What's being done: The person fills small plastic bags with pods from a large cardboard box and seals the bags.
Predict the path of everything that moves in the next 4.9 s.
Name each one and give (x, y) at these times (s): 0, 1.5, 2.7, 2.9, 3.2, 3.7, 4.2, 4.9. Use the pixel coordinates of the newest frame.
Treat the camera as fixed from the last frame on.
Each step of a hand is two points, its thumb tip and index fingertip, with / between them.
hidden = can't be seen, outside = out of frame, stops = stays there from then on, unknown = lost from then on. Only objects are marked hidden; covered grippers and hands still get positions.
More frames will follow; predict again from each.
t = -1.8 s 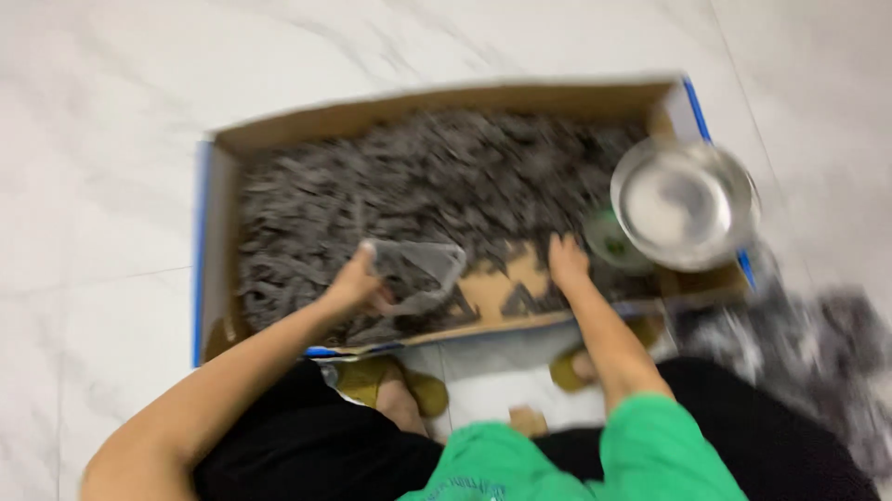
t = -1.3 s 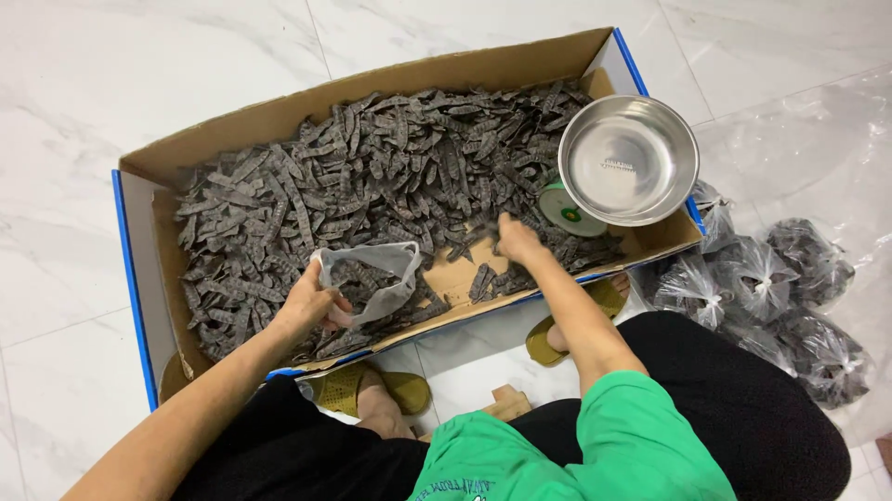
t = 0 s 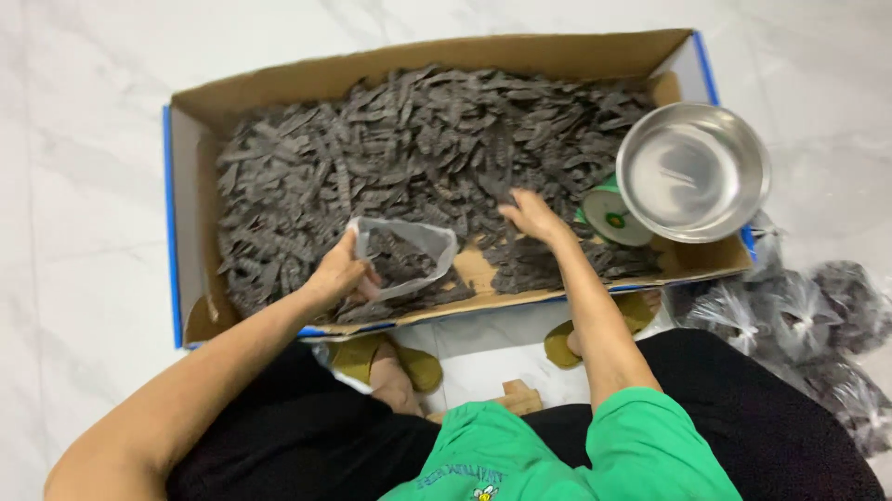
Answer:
clear plastic bag: (401, 260) (395, 255) (405, 251) (392, 265) (381, 254) (391, 255) stops
handful of dark dried pods: hidden (544, 227) (462, 205) (400, 223) (388, 256) hidden hidden hidden
left hand: (364, 266)/(361, 230) (357, 257)/(356, 231) (362, 259)/(362, 222) (360, 260)/(358, 223) (348, 257)/(340, 222) (352, 256)/(349, 225) (345, 256)/(342, 224) (349, 259)/(349, 230)
right hand: (500, 207)/(506, 200) (540, 229)/(544, 201) (457, 221)/(460, 201) (405, 246)/(405, 230) (410, 267)/(401, 246) (481, 236)/(481, 227) (498, 225)/(503, 216) (487, 258)/(489, 242)

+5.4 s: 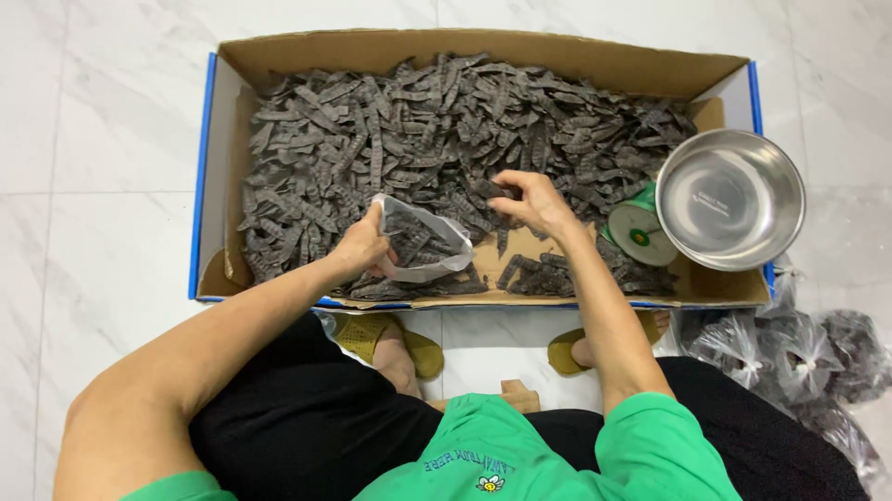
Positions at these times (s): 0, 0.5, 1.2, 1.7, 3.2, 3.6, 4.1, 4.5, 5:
clear plastic bag: (422, 239) (409, 254) (426, 257) (430, 258) (417, 249) (424, 247) (405, 251) (415, 253) (415, 248)
handful of dark dried pods: (493, 198) (414, 250) hidden hidden hidden hidden hidden hidden hidden
handful of dark dried pods: hidden hidden hidden hidden (539, 250) (522, 206) (408, 251) hidden hidden
right hand: (493, 207)/(493, 193) (419, 258)/(416, 239) (544, 296)/(550, 259) (530, 267)/(529, 253) (536, 256)/(537, 241) (510, 220)/(507, 197) (422, 259)/(412, 233) (460, 229)/(460, 222) (593, 294)/(594, 237)

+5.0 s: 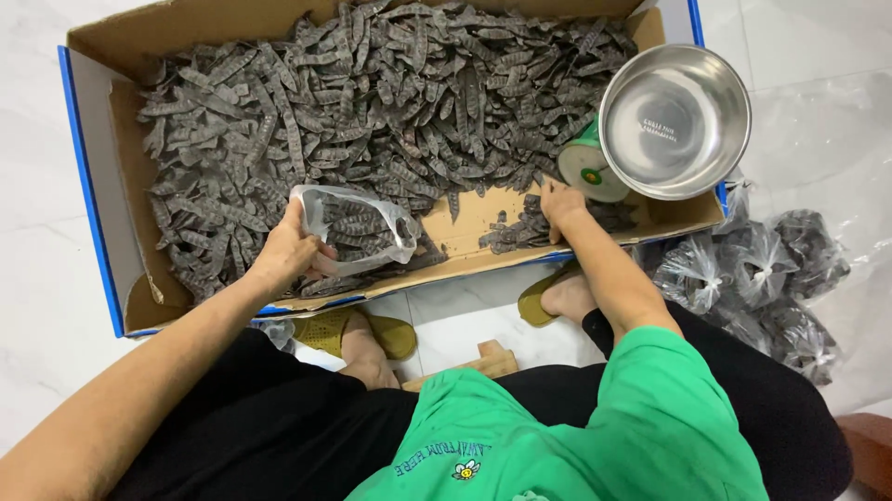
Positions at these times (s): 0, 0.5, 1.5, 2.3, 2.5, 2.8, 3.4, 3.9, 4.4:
clear plastic bag: (355, 230) (355, 230) (356, 227) (371, 229) (363, 235) (362, 233) (378, 226) (363, 228) (355, 228)
handful of dark dried pods: hidden hidden (458, 216) (403, 179) (364, 214) (371, 227) hidden hidden hidden
left hand: (314, 241)/(313, 202) (313, 237)/(309, 198) (315, 235)/(313, 201) (332, 236)/(323, 187) (338, 236)/(316, 189) (329, 240)/(318, 194) (323, 244)/(309, 192) (312, 239)/(298, 190) (306, 240)/(289, 188)
right hand: (555, 243)/(549, 184) (480, 215)/(476, 191) (470, 227)/(459, 195) (403, 209)/(405, 197) (361, 227)/(358, 211) (387, 235)/(379, 215) (415, 234)/(423, 221) (491, 208)/(489, 203) (495, 229)/(488, 219)

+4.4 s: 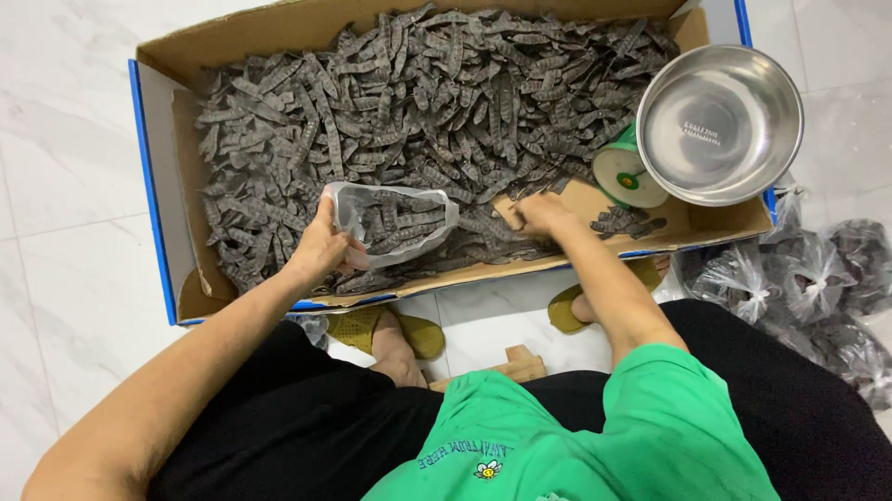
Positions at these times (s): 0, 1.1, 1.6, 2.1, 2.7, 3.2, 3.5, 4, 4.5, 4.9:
clear plastic bag: (392, 224) (395, 227) (412, 228) (411, 231) (417, 222) (402, 229) (403, 225) (384, 222) stops
handful of dark dried pods: hidden hidden (492, 233) (488, 235) (484, 167) (409, 225) hidden hidden hidden hidden
left hand: (346, 234)/(331, 185) (345, 241)/(337, 194) (362, 246)/(353, 201) (361, 246)/(349, 200) (367, 236)/(355, 190) (363, 237)/(349, 194) (361, 234)/(344, 188) (336, 234)/(322, 184) stops
right hand: (528, 228)/(521, 218) (498, 230)/(499, 208) (490, 255)/(498, 211) (492, 244)/(490, 218) (481, 179)/(486, 167) (421, 233)/(416, 208) (423, 210)/(418, 187) (507, 247)/(507, 227) (526, 240)/(525, 227) (479, 233)/(477, 207)

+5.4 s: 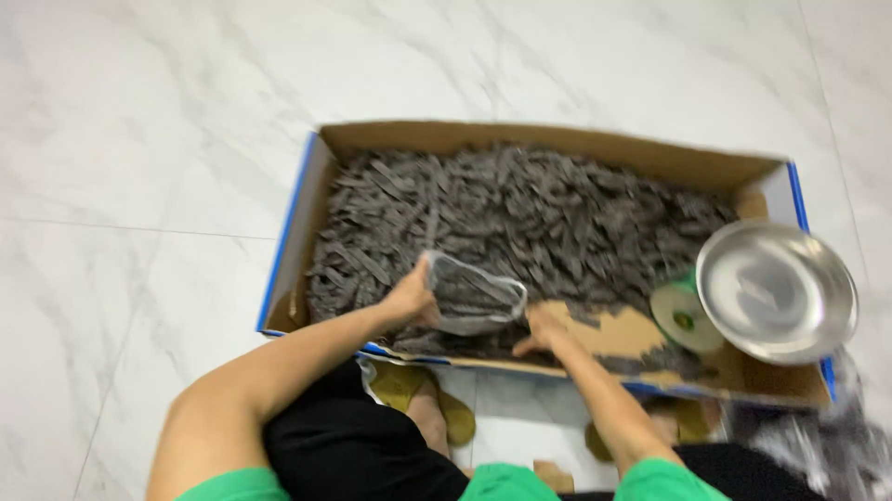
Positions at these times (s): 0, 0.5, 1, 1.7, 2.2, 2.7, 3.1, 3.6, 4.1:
clear plastic bag: (474, 295) (483, 301) (481, 302) (484, 311) (475, 288) (468, 294) (463, 283) (462, 285) (492, 301)
handful of dark dried pods: hidden (517, 347) (514, 348) (582, 338) (506, 259) (452, 280) hidden hidden hidden
left hand: (431, 299)/(428, 256) (435, 301)/(435, 259) (433, 300)/(433, 258) (435, 308)/(437, 268) (433, 287)/(435, 245) (430, 290)/(431, 248) (419, 285)/(418, 242) (422, 285)/(424, 251) (445, 299)/(445, 261)
right hand: (521, 355)/(527, 316) (526, 370)/(531, 345) (521, 370)/(529, 345) (587, 355)/(581, 330) (503, 279)/(503, 254) (458, 296)/(454, 264) (542, 272)/(546, 269) (522, 314)/(523, 310) (595, 339)/(593, 310)

